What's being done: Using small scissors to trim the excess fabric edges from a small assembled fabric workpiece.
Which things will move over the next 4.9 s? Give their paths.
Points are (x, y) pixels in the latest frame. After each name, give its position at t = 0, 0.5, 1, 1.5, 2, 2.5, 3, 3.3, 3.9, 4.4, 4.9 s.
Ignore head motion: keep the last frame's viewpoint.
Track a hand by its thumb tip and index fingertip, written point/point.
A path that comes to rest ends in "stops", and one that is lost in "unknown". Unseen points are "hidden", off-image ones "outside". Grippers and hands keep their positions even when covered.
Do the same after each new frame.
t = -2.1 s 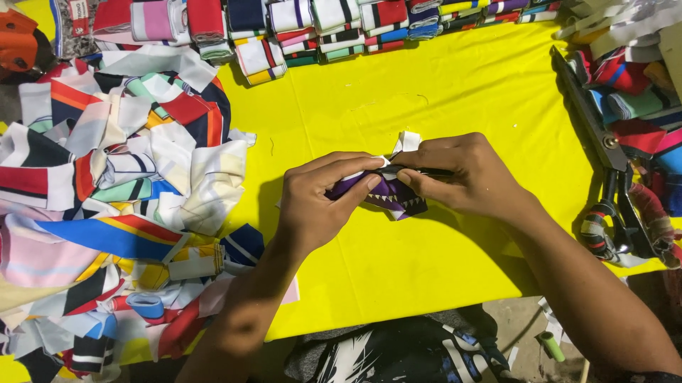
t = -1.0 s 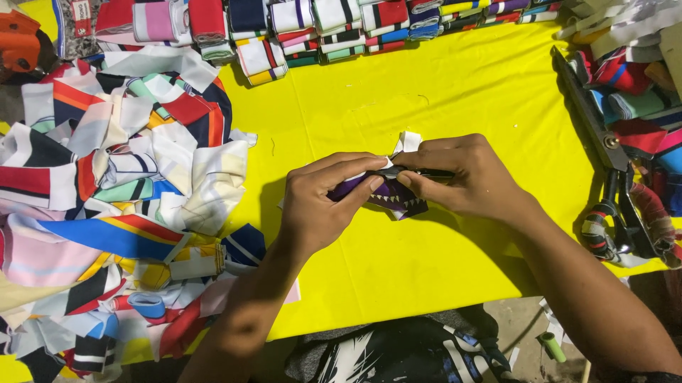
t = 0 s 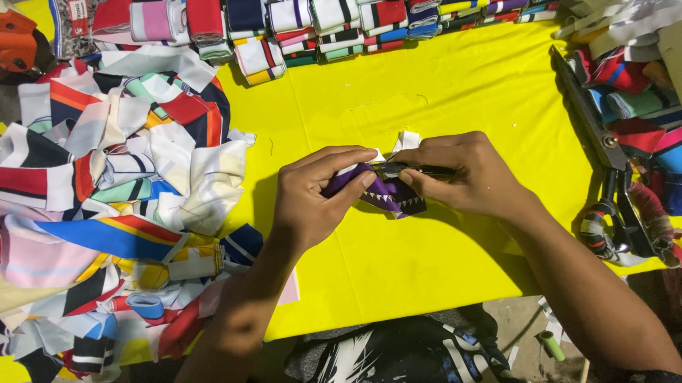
small black thread snips: (404, 169) (403, 171) (404, 172) (404, 170) (413, 168) (418, 166) (444, 146) (432, 159) (424, 143) (426, 146) (423, 149)
left hand: (370, 175)/(374, 154) (376, 181)/(381, 160) (375, 180)/(382, 160) (375, 179)/(382, 159) (366, 176)/(372, 148) (371, 174)/(385, 160) (366, 181)/(356, 186) (357, 176)/(348, 186) (342, 166)/(368, 162) (359, 175)/(372, 168) (363, 172)/(368, 162)
right hand: (402, 172)/(385, 159) (398, 174)/(383, 164) (399, 173)/(383, 164) (399, 172)/(384, 165) (417, 177)/(395, 164) (397, 183)/(387, 172) (439, 170)/(439, 167) (425, 181)/(417, 174) (414, 161)/(409, 161) (410, 161)/(405, 159) (415, 157)/(399, 145)

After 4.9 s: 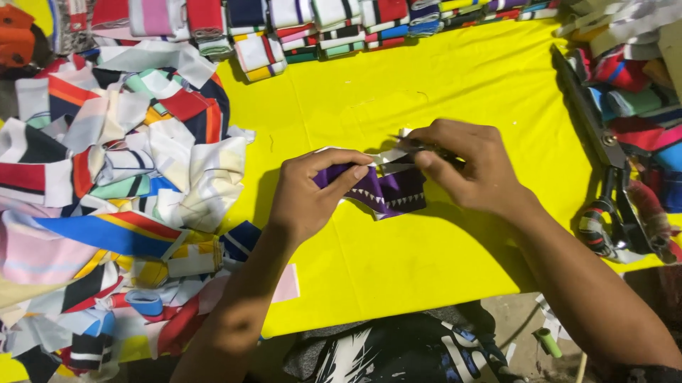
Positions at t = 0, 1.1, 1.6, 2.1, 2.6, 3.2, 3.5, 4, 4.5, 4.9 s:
small black thread snips: (424, 146) (400, 165) stops
left hand: (364, 169)/(369, 159) (363, 173)/(367, 155) (365, 172)/(368, 154) (366, 169)/(370, 151) (369, 171)/(371, 150) (373, 175)/(375, 152) (373, 175)/(375, 153) (371, 172)/(373, 147) (370, 172)/(372, 148) (365, 169)/(365, 146)
right hand: (416, 153)/(400, 142) (404, 165)/(387, 169) (404, 165)/(389, 170) (401, 165)/(385, 168) (398, 165)/(382, 163) (398, 170)/(382, 162) (397, 167)/(381, 161) (398, 166)/(380, 160) (400, 164)/(381, 159) (403, 161)/(384, 157)

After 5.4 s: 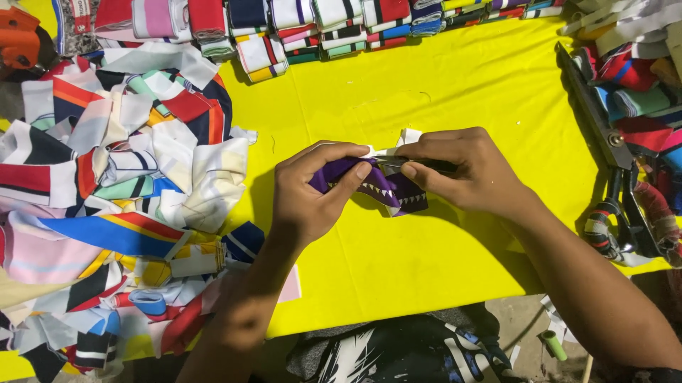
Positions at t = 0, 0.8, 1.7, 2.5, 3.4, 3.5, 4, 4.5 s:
left hand: (364, 169)/(367, 153) (367, 170)/(372, 151) (372, 173)/(375, 154) (374, 173)/(379, 154) (374, 171)/(377, 151) (374, 171)/(376, 151) (377, 174)/(380, 153) (380, 178)/(385, 156)

